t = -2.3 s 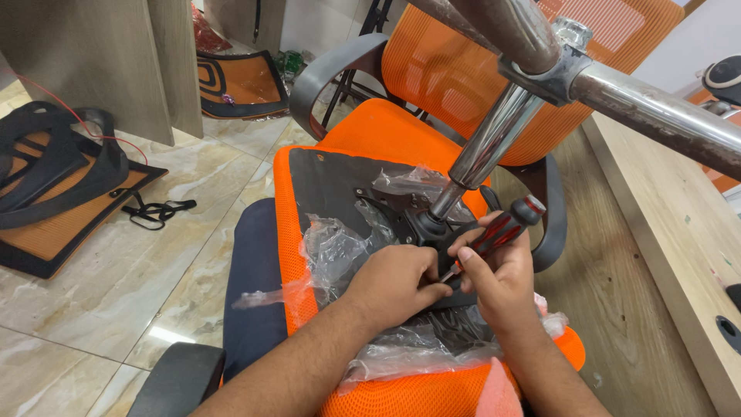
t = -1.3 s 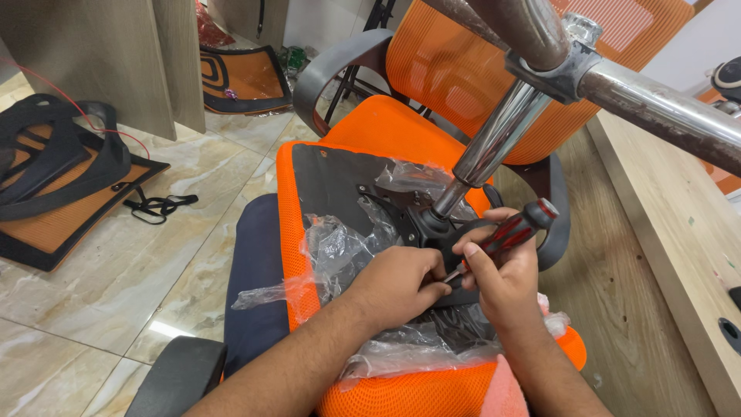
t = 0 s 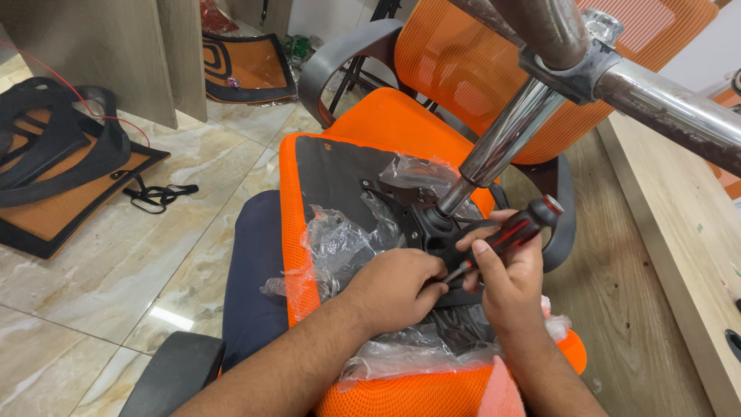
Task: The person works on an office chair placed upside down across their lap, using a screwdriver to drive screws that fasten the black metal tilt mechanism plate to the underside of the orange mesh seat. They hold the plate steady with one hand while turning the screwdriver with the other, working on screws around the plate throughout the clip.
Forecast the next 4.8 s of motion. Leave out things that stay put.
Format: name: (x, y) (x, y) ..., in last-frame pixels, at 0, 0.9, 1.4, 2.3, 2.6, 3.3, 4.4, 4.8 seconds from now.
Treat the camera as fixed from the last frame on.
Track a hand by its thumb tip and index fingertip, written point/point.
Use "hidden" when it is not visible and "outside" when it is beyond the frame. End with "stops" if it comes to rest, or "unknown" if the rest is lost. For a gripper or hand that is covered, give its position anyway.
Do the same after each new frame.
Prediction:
left hand: (443, 291)/(433, 287) (433, 310)/(422, 298) (422, 311)/(416, 297) stops
right hand: (479, 246)/(498, 218) (473, 244)/(501, 225) (483, 239)/(503, 207) (489, 241)/(513, 216) (505, 245)/(513, 202) (507, 250)/(518, 211) (495, 254)/(510, 209) (490, 245)/(531, 211)

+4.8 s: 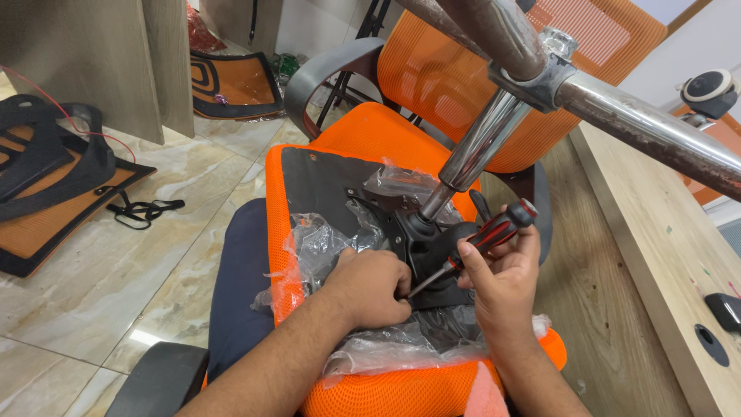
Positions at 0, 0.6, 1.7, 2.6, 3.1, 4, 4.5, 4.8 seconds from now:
red and black screwdriver: (479, 243) (483, 247) (476, 241) (464, 236) (456, 228) (469, 237) (476, 240) (477, 241)
right hand: (465, 246)/(503, 214) (468, 240)/(495, 217) (460, 244)/(480, 220) (455, 253)/(468, 221) (450, 244)/(454, 210) (451, 240)/(467, 211) (463, 241)/(483, 215) (454, 241)/(478, 209)

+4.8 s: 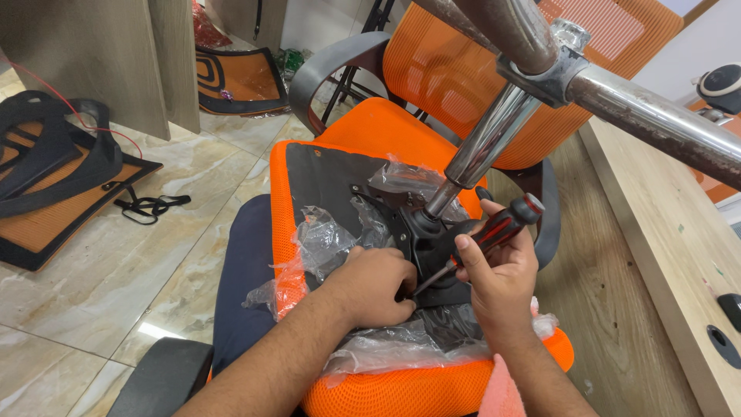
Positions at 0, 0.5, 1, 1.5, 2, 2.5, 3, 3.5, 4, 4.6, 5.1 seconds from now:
right hand: (460, 240)/(484, 207) (478, 235)/(486, 215) (477, 233)/(499, 210) (488, 231)/(499, 198) (482, 234)/(502, 199) (469, 243)/(502, 197) (480, 236)/(493, 205) (477, 240)/(494, 214) (482, 238)/(491, 222) (466, 241)/(504, 205) (487, 222)/(486, 203)

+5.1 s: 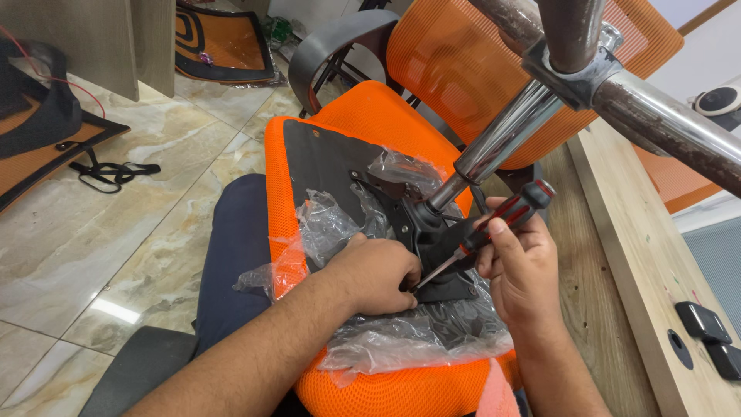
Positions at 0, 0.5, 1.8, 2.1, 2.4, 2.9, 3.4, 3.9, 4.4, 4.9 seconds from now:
right hand: (497, 224)/(495, 204) (536, 237)/(511, 212) (520, 204)/(521, 182) (535, 206)/(530, 181) (542, 194)/(551, 184) (561, 191)/(539, 173) (571, 189)/(542, 184) (582, 188)/(543, 183) (577, 183)/(554, 187) (560, 189)/(552, 181)

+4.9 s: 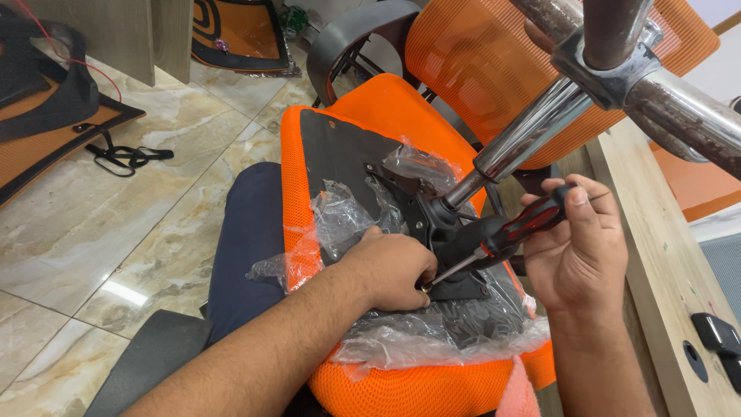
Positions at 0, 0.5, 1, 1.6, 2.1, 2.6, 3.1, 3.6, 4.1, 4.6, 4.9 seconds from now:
right hand: (584, 194)/(575, 185) (586, 196)/(574, 177) (588, 196)/(562, 177) (595, 189)/(563, 172) (596, 186)/(559, 176) (602, 189)/(557, 174) (604, 196)/(555, 180) (616, 204)/(554, 195) (596, 211)/(544, 192) (544, 231)/(535, 198) (551, 236)/(544, 206)

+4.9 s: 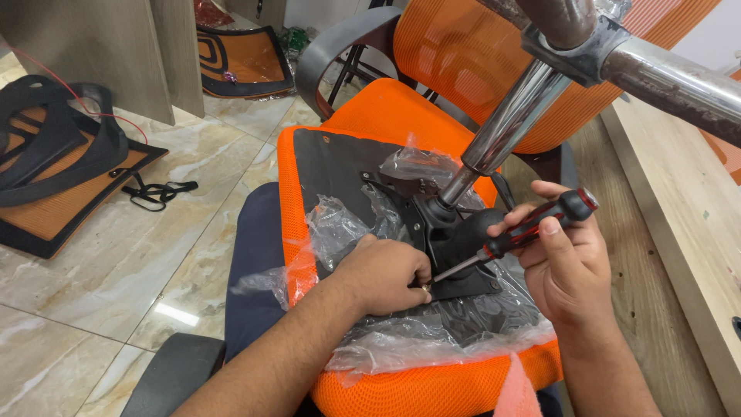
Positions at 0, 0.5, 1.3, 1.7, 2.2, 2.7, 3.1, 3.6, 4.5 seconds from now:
right hand: (549, 221)/(540, 189) (555, 218)/(546, 187) (552, 214)/(542, 186) (539, 211)/(539, 187) (516, 222)/(543, 177) (529, 218)/(556, 174) (529, 218)/(554, 175) (515, 213)/(546, 174) (517, 209)/(546, 172)

